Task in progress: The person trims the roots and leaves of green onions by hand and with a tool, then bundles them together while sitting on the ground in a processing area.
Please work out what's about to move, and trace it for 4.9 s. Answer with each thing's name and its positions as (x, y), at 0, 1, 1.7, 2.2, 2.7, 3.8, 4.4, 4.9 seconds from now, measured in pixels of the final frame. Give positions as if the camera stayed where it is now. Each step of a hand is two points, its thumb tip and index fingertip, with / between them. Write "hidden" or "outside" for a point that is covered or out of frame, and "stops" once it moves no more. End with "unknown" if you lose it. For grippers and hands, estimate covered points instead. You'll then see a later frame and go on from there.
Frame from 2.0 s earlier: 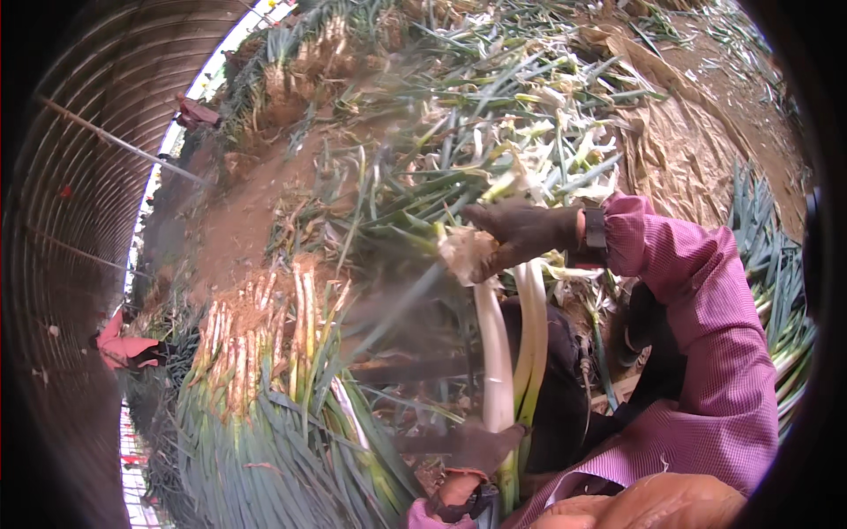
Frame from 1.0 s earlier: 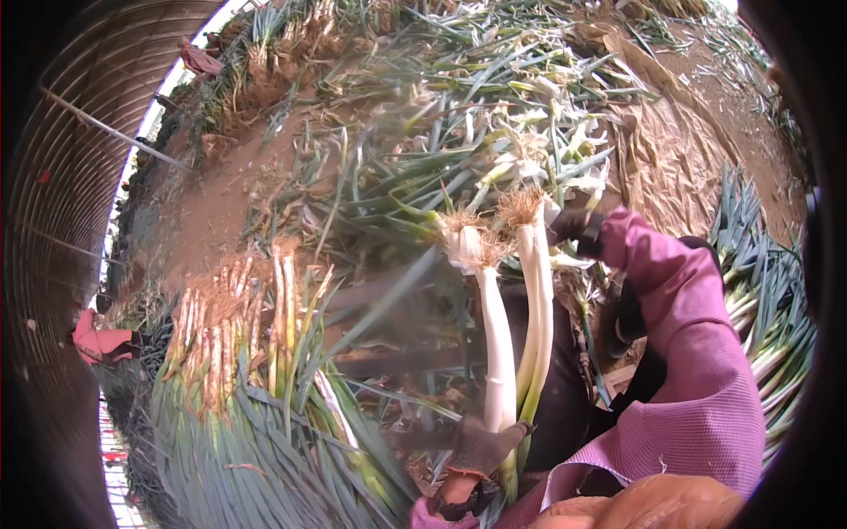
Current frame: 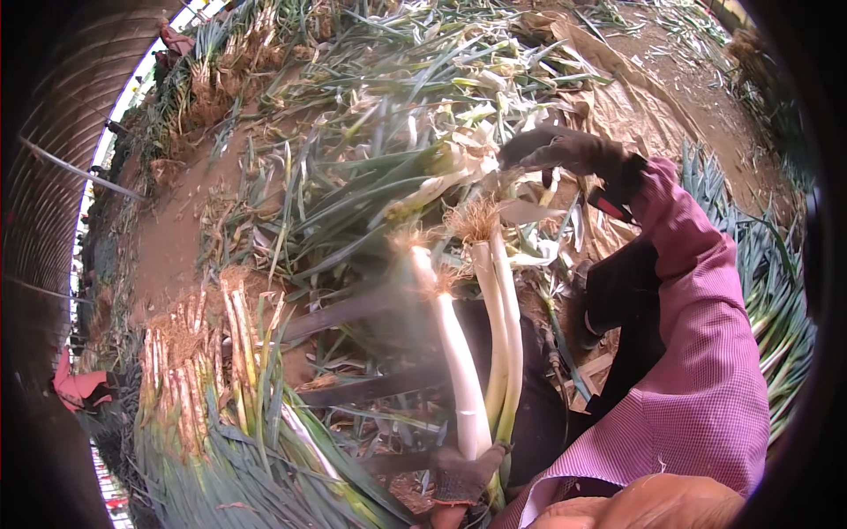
bunch of peeled green onions: (484, 394) (471, 388) hidden (754, 358) hidden hidden hidden hidden
metal peeling nozzle with hose: hidden hidden hidden hidden hidden (564, 303) (470, 308) (442, 481)
left hand: (504, 446)/(485, 438) (495, 436)/(462, 421) (490, 437)/(485, 427) (469, 415)/(462, 415) (373, 453)/(353, 461) (384, 370)/(373, 372) (423, 507)/(406, 495) (474, 504)/(476, 502)
right hand: (535, 166)/(504, 160) (469, 384)/(451, 390) unknown

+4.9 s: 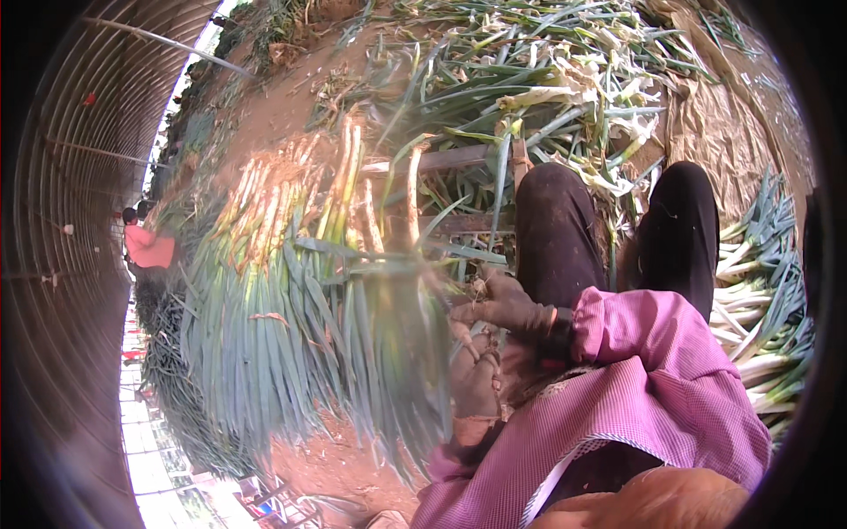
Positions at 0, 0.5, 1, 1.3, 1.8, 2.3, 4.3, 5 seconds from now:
metal peeling nozzle with hose: (482, 311) (473, 291) (461, 302) (453, 309) (452, 313) (461, 300) (437, 346) (452, 331)
green onion: (414, 245) (414, 245) (414, 245) (406, 252) (418, 255) (432, 266) (497, 268) (497, 268)
green onion: hidden hidden hidden (410, 252) (410, 252) (410, 252) (387, 289) (414, 281)
left hand: (498, 351)/(501, 349) (416, 293)/(401, 277) (385, 221)/(367, 219) (414, 293)/(402, 290) (427, 273)/(410, 266) (441, 287)/(418, 277) (392, 316)/(382, 316) (419, 321)/(408, 316)
right hand: (465, 305)/(469, 279) (466, 327)/(456, 314) (469, 348)/(469, 342) (470, 353)/(469, 345) (467, 343)/(464, 339) (467, 339)/(468, 331) (446, 375)/(453, 369) (457, 364)/(456, 356)

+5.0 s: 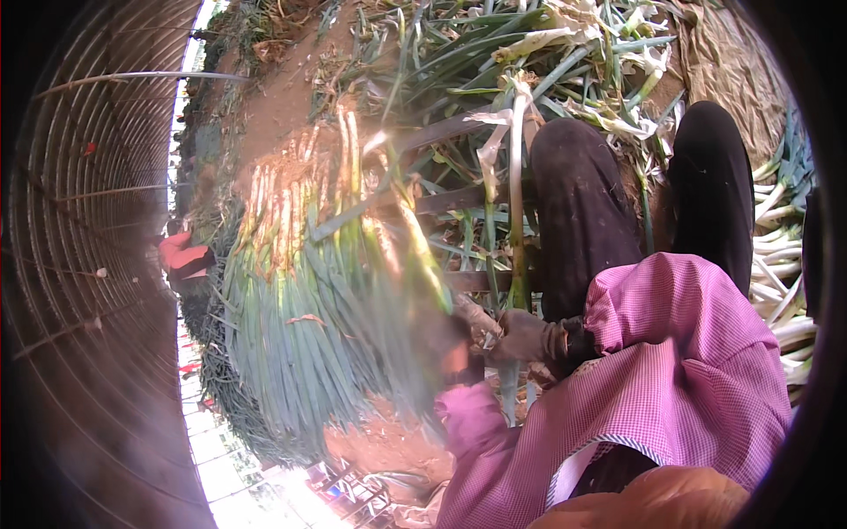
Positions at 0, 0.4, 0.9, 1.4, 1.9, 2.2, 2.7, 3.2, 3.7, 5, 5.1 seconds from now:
metal peeling nozzle with hose: (476, 317) (477, 330) (477, 327) (479, 308) (432, 270) (422, 245) (455, 263) (486, 245) (499, 253) (484, 269) (489, 255)
green onion: (430, 271) (432, 273) (447, 293) (461, 308) (436, 301) (435, 291) (438, 269) (436, 162) (481, 267) (471, 326) (480, 331)
left hand: (448, 303)/(436, 299) (457, 302)/(446, 298) (473, 309)/(462, 305) (488, 330)/(478, 326) (478, 334)/(468, 331) (486, 313)/(475, 310) (447, 248)/(436, 247) (439, 216)/(427, 214) (478, 279)/(465, 274) (478, 341)/(491, 353) (492, 348)/(500, 359)
right hand: (484, 352)/(485, 341) (493, 366)/(497, 358) (492, 363)/(500, 354) (487, 349)/(493, 338) (434, 301)/(443, 298) (444, 250)/(453, 249) (460, 288)/(461, 287) (492, 299)/(487, 290) (492, 298)/(501, 297) (488, 313)/(493, 303) (490, 311)/(496, 298)

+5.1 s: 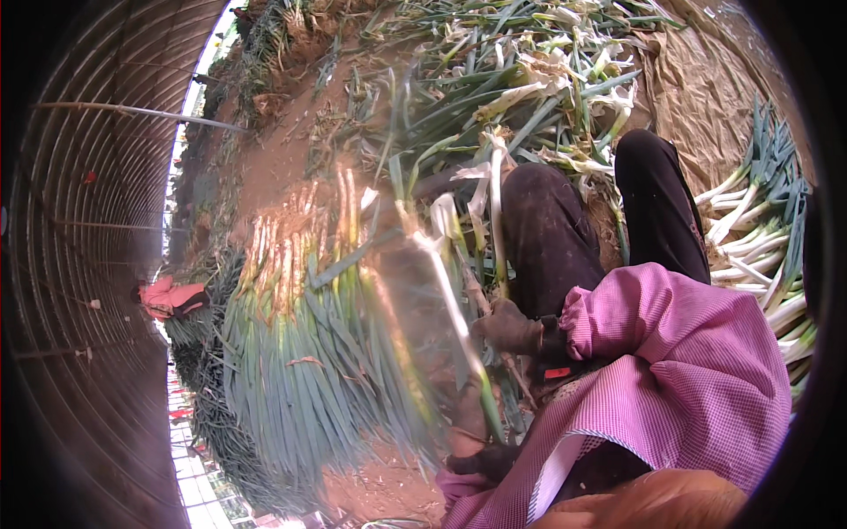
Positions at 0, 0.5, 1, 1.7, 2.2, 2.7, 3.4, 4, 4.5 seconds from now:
metal peeling nozzle with hose: (476, 294) (466, 309) (466, 304) (451, 303) (471, 265) (449, 340) (466, 299) (461, 310) (464, 319)
green onion: (470, 350) (477, 339) (482, 347) (421, 414) (482, 249) (482, 267) stops
thick green onion: (401, 350) (401, 350) (401, 350) (401, 350) (401, 350) (397, 343) (412, 265) (425, 261) (433, 263)
left hand: (484, 376)/(492, 387) (497, 372)/(485, 378) (499, 380)/(486, 382) (441, 443)/(447, 443) (484, 320)/(480, 314) (419, 358)/(394, 356) (432, 288)/(418, 283) (441, 298)/(430, 293) (434, 298)/(422, 292)
right hand: (480, 344)/(485, 332) (476, 345)/(479, 336) (468, 334)/(472, 331) (449, 331)/(436, 320) (466, 312)/(471, 310) (463, 370)/(467, 364) (468, 342)/(473, 328) (472, 355)/(479, 344) (478, 367)/(480, 361)

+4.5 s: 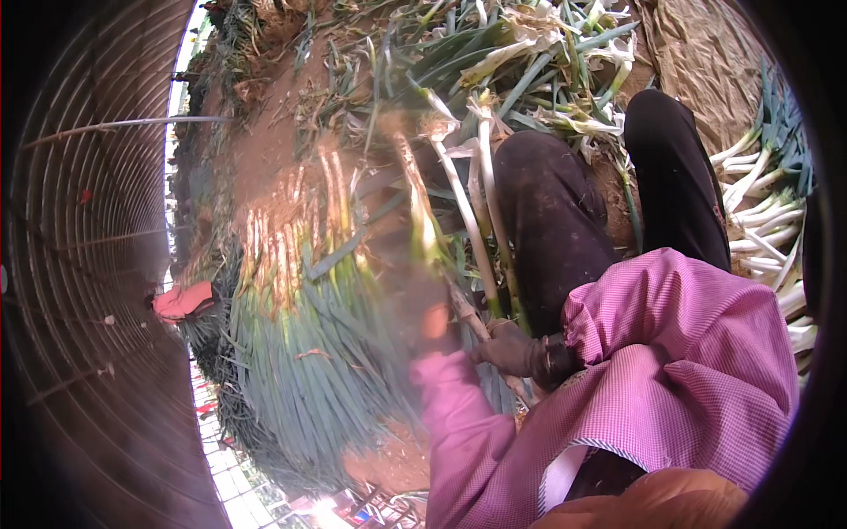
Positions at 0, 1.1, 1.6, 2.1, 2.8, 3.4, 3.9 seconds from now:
metal peeling nozzle with hose: (463, 304) (467, 272) (463, 277) (448, 251) (454, 310) (460, 340) (459, 303)
thick green onion: (426, 245) (425, 230) (445, 270) (440, 290) (418, 284) (397, 271) (423, 284)
left hand: (434, 277)/(421, 271) (435, 265)/(423, 262) (448, 306)/(441, 303) (476, 334)/(465, 325) (426, 324)/(408, 315) (406, 295)/(386, 292) (430, 313)/(415, 310)
right hand: (480, 355)/(483, 347) (480, 335)/(492, 325) (466, 323)/(474, 319) (448, 297)/(457, 292) (469, 357)/(475, 343) (473, 377)/(482, 362) (471, 348)/(479, 334)

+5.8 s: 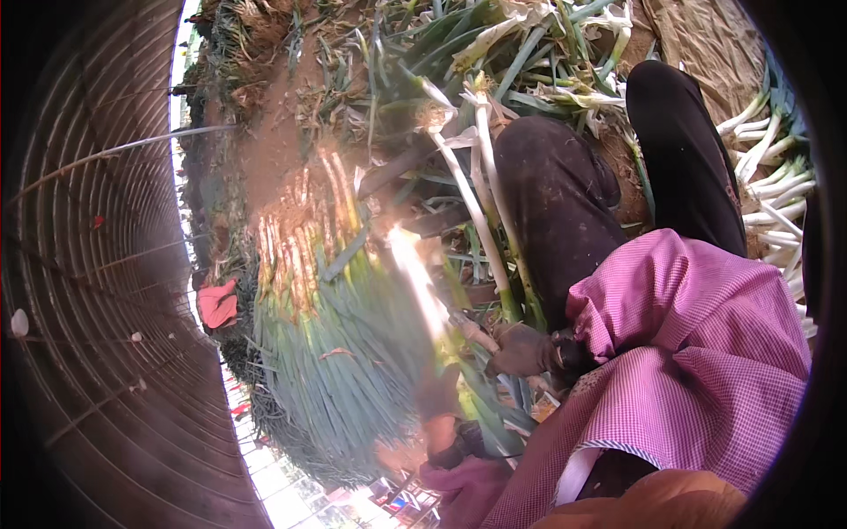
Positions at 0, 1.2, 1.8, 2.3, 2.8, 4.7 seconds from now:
metal peeling nozzle with hose: (474, 333) (421, 247) (485, 246) (498, 249) (466, 255) (488, 342)
thick green onion: (442, 337) (422, 379) (477, 263) (492, 273) (484, 280) (484, 280)
left hand: (458, 370)/(440, 362) (440, 408)/(426, 402) (506, 294)/(490, 279) (558, 327)/(537, 301) (483, 305)/(482, 304) (462, 335)/(445, 327)
right hand: (492, 369)/(500, 356) (430, 296)/(443, 287) (478, 301)/(477, 276) (495, 283)/(493, 285) (470, 296)/(475, 297) (502, 379)/(514, 374)

